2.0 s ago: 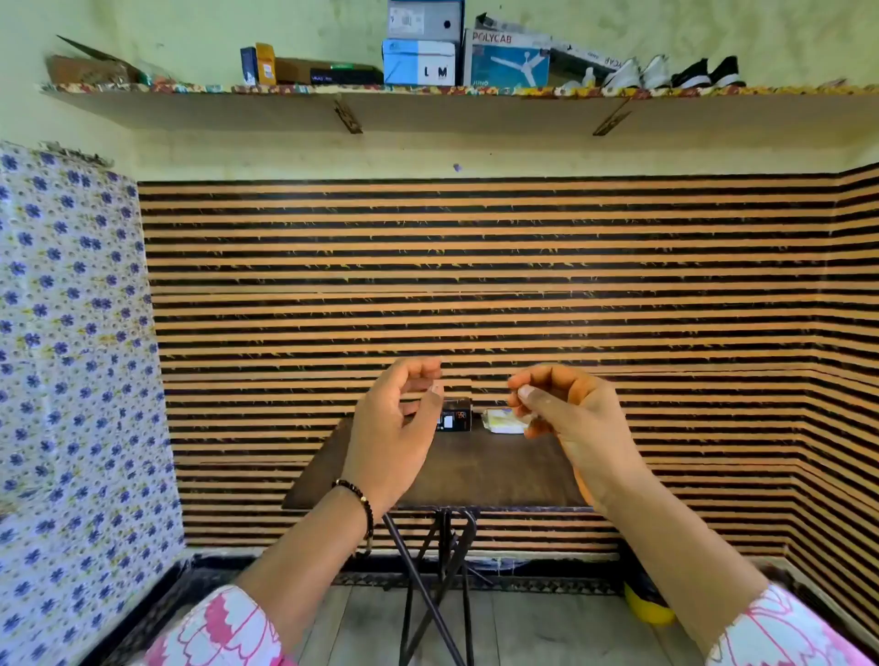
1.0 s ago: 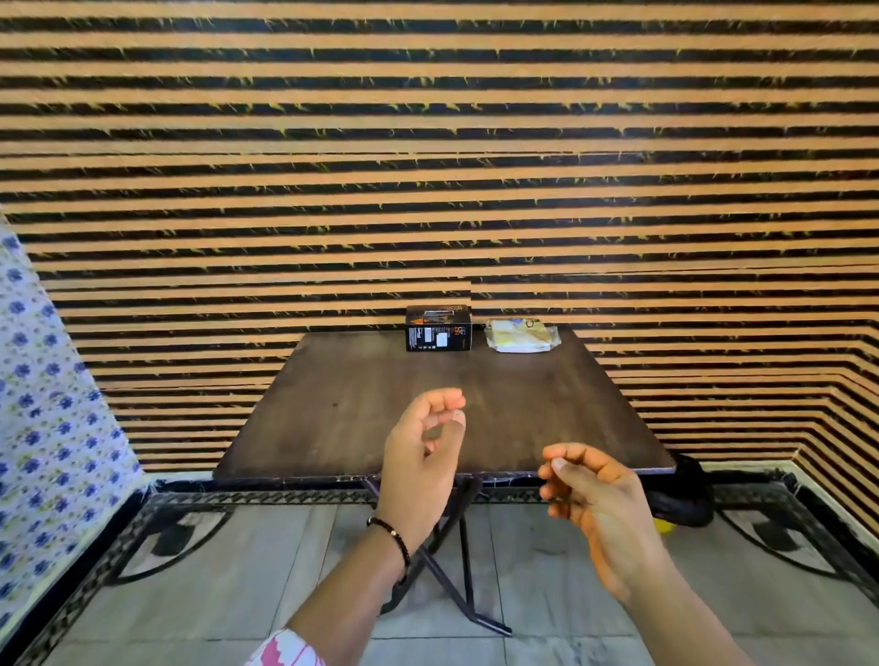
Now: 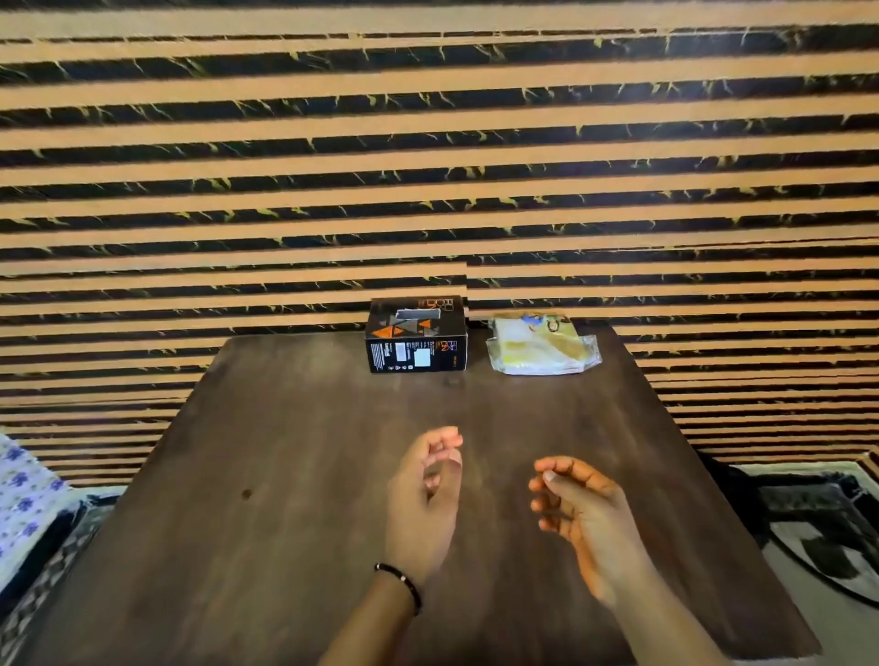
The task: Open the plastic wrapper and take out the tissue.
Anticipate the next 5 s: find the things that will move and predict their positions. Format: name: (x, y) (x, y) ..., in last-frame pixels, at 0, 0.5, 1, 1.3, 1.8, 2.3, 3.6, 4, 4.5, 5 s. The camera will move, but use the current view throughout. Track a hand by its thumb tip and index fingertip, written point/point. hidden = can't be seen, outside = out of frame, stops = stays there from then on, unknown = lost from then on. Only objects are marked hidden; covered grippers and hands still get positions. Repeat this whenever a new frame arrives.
clear and gold plastic wrapper: (541, 345) (541, 345) (541, 345) (537, 343) (531, 378) (486, 451) (471, 460) stops
stack of white tissues with orange border: hidden hidden (540, 333) (543, 332) (536, 366) (483, 442) (462, 460) stops
left hand: (457, 452)/(465, 433) (461, 401)/(468, 387) (506, 382)/(494, 372) (514, 361)/(502, 346) (511, 412)/(498, 393) (447, 491)/(426, 465) (460, 492)/(457, 442) (460, 494)/(457, 442) (460, 497)/(458, 445) (472, 469)/(465, 465)
right hand: (543, 479)/(532, 472) (560, 427)/(552, 417) (593, 377)/(598, 367) (585, 364)/(591, 355) (582, 401)/(586, 385) (548, 492)/(550, 470) (477, 469)/(488, 466) (475, 462)/(470, 469) (477, 473)/(465, 470) (504, 487)/(492, 488)

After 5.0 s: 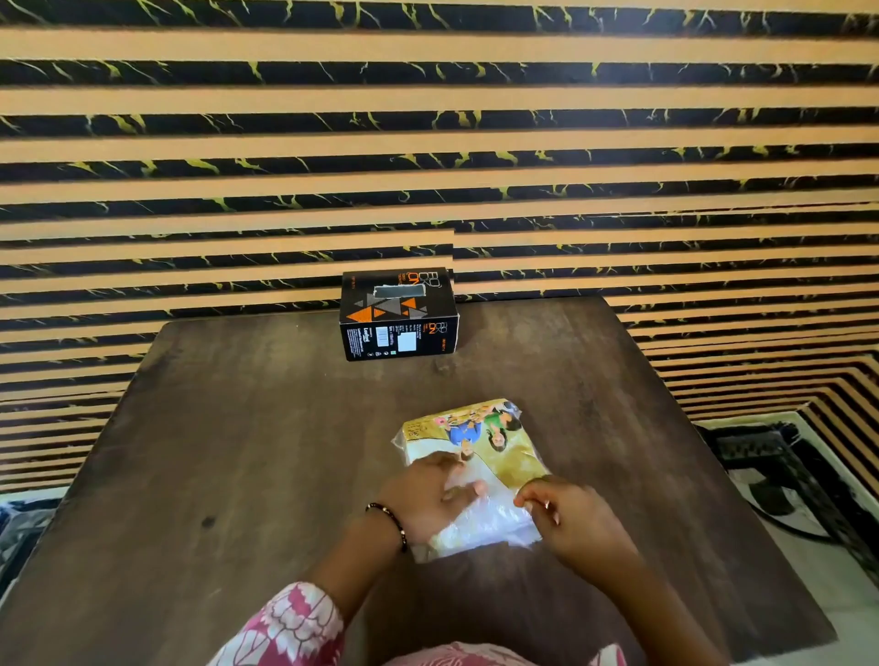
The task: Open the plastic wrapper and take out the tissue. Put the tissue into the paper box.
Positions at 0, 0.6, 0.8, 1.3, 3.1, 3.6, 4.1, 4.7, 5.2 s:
clear and gold plastic wrapper: (474, 470) (479, 478) (480, 477) (474, 478) (476, 454) (499, 497) (488, 496) (430, 459) (427, 453)
stack of white tissues with orange border: (474, 474) (473, 479) (475, 480) (471, 481) (467, 454) (504, 506) (503, 509) (625, 465) (610, 467)
left hand: (486, 483)/(470, 470) (533, 606)/(513, 532) (514, 574)/(511, 539) (525, 598)/(503, 540) (529, 504)/(532, 501) (505, 485)/(502, 442) (393, 458)/(391, 487) (337, 469)/(344, 488) (413, 486)/(431, 446)
right hand: (523, 501)/(509, 502) (540, 544)/(525, 553) (546, 558)/(535, 570) (555, 584)/(530, 541) (513, 507)/(498, 495) unknown

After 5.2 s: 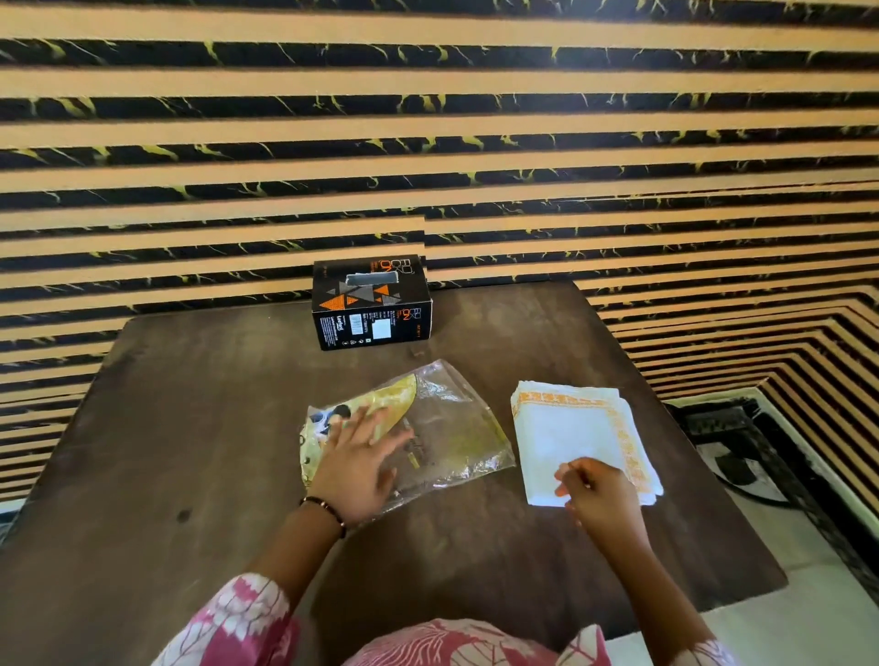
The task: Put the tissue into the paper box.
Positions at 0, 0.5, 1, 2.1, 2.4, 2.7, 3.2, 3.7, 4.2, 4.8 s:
clear and gold plastic wrapper: (407, 439) (289, 477) (230, 498) (170, 535) stops
black paper box with orange triangles: (372, 301) (372, 301) (372, 301) (372, 301) (372, 294) (374, 315) (388, 417) (384, 441) (373, 464) (368, 470)
left hand: (391, 467)/(408, 428) (323, 482)/(289, 448) (227, 518)/(189, 478) (343, 348)/(313, 332) (348, 328)/(325, 304) (339, 360)/(315, 333) (323, 473)/(300, 447) (400, 456)/(392, 424) (437, 445)/(401, 396) (429, 462)/(405, 403)
right hand: (562, 466)/(558, 478) (443, 512)/(440, 459) (430, 509)/(436, 481) (419, 352)/(427, 339) (413, 309)/(431, 292) (422, 335)/(429, 315) (479, 459)/(472, 432) (473, 469)/(474, 446) (463, 448)/(450, 437) (439, 400)/(428, 384)

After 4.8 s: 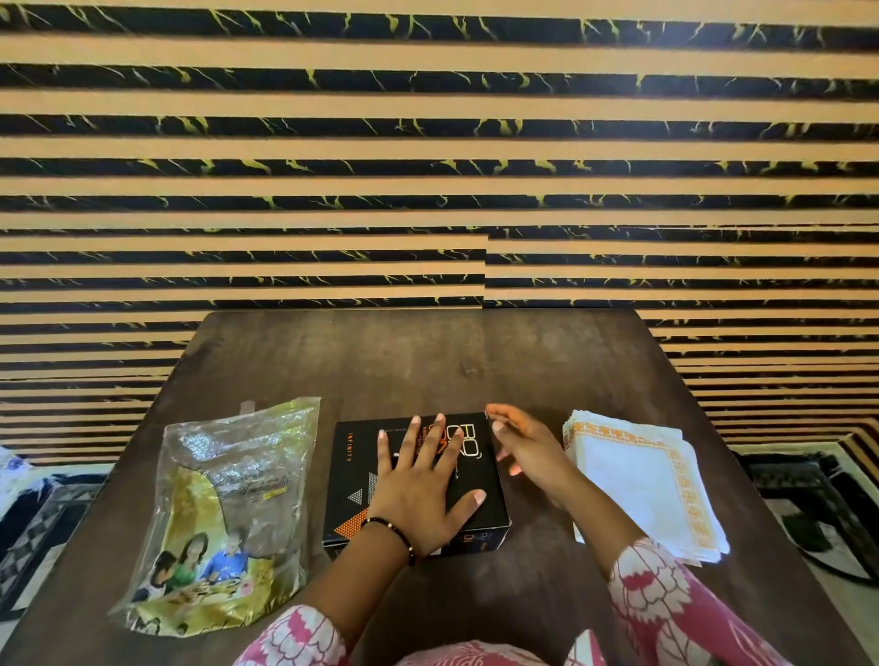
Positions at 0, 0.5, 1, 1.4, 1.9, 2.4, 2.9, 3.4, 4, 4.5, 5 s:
stack of white tissues with orange border: (646, 483) (646, 483) (646, 483) (646, 483) (646, 483) (646, 483) (646, 483) (646, 483) (646, 483) (648, 476) (643, 439)
black paper box with orange triangles: (416, 483) (417, 486) (409, 473) (404, 469) (404, 469) (404, 469) (404, 467) (413, 480) (405, 480) stops
left hand: (481, 484)/(459, 421) (482, 480)/(457, 418) (472, 471)/(454, 410) (466, 466)/(451, 407) (492, 481)/(455, 410) (486, 526)/(463, 420) (489, 520)/(461, 418) (491, 544)/(505, 419) (484, 546)/(507, 441) (482, 552)/(502, 448) (484, 548)/(500, 451)
right hand: (493, 421)/(483, 404) (526, 440)/(528, 426) (516, 491)/(546, 456) (507, 499)/(492, 464) (487, 561)/(464, 549) (497, 425)/(495, 420) (470, 425)/(465, 416) (490, 437)/(475, 409) (613, 500)/(641, 463) (648, 498)/(666, 503) (639, 457)/(655, 469)

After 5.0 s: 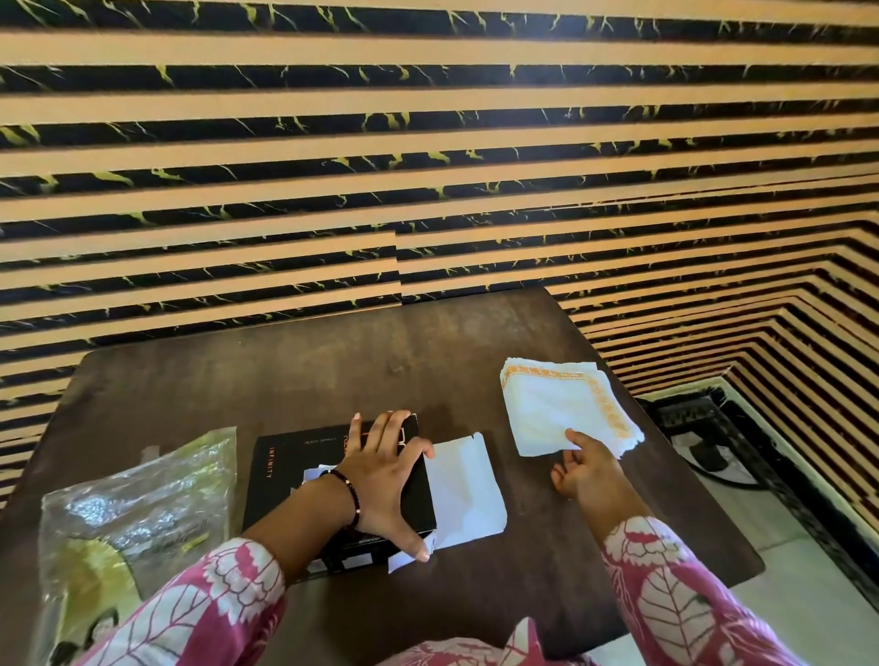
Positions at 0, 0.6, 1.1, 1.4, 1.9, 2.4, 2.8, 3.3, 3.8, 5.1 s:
stack of white tissues with orange border: (564, 406) (509, 343) (455, 415) (458, 437) (459, 458) (464, 467) (459, 469) (489, 475) (505, 477) (498, 476)
black paper box with orange triangles: (338, 494) (339, 496) (323, 506) (323, 506) (323, 506) (323, 506) (323, 506) (323, 506) (332, 498) (340, 496)
left hand: (428, 545)/(433, 446) (432, 550)/(436, 441) (343, 368)/(427, 371) (396, 411)/(446, 403) (383, 449)/(429, 436) (424, 463)/(428, 444) (416, 467)/(405, 427) (415, 465)/(418, 429) (404, 465)/(385, 427) (426, 471)/(390, 433)
right hand: (560, 425)/(577, 432) (532, 362)/(528, 343) (522, 423)/(480, 400) (490, 405)/(483, 401) (497, 438)/(476, 419) (497, 449)/(483, 418) (502, 491)/(481, 438) (537, 506)/(506, 452) (551, 472)/(536, 470) (514, 461)/(507, 446)

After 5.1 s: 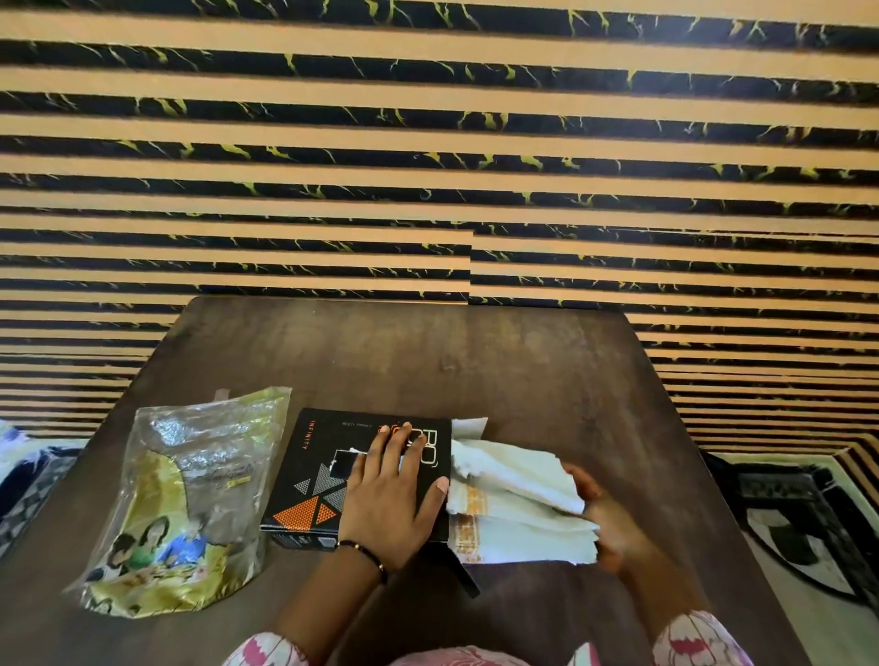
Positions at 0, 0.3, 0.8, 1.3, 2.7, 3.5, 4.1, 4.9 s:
stack of white tissues with orange border: (519, 503) (528, 503) (530, 497) (528, 487) (519, 494) (523, 493) (510, 495) (493, 496)
black paper box with orange triangles: (357, 479) (376, 483) (383, 489) stops
left hand: (444, 477)/(421, 430) (473, 479)/(436, 431) (482, 508)/(444, 427) (469, 511)/(447, 426) (447, 469)/(435, 438) (452, 476)/(432, 441) stops
right hand: (542, 491)/(539, 473) (560, 511)/(552, 470) (557, 496)/(550, 466) (553, 487)/(543, 461) (530, 460)/(533, 460) (475, 532)/(458, 496) (554, 490)/(566, 474) (530, 497)/(529, 491)

